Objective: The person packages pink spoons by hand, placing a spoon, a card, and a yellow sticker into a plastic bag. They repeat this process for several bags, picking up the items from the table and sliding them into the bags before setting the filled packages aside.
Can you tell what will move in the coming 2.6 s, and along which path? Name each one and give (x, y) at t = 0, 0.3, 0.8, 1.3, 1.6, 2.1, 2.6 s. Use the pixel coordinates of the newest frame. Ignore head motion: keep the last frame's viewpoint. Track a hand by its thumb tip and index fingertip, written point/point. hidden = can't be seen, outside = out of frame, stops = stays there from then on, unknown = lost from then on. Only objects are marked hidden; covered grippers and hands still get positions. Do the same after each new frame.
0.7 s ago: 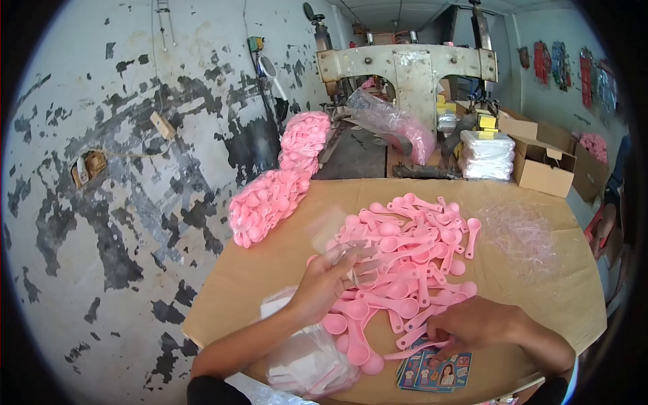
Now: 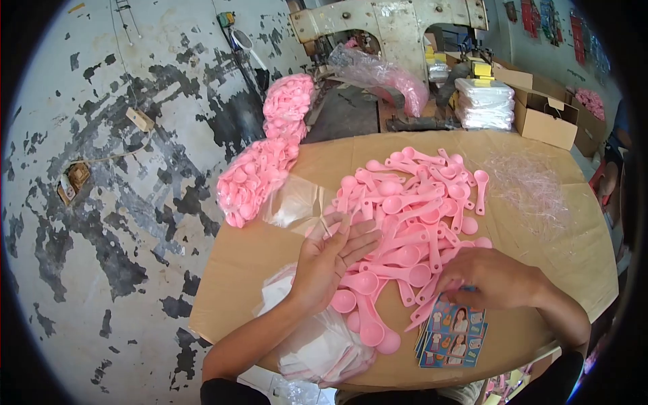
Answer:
clear plastic bag: (306, 211) (327, 211) (303, 208) (310, 211) (318, 200) (350, 232) (333, 236)
blue printed card: (456, 309) (438, 274) (386, 201) (377, 220) (372, 233) (345, 231) (313, 234)
left hand: (345, 227)/(355, 215) (352, 231)/(364, 224) (334, 216)/(342, 209) (336, 217)/(348, 207) (345, 224)/(361, 216) (346, 229)/(360, 214) (338, 244)/(333, 199)
right hand: (452, 299)/(444, 291) (446, 249)/(443, 248) (399, 200)/(390, 182) (396, 226)/(389, 217) (385, 234)/(382, 229) (377, 235)/(376, 234) (352, 237)/(367, 240)

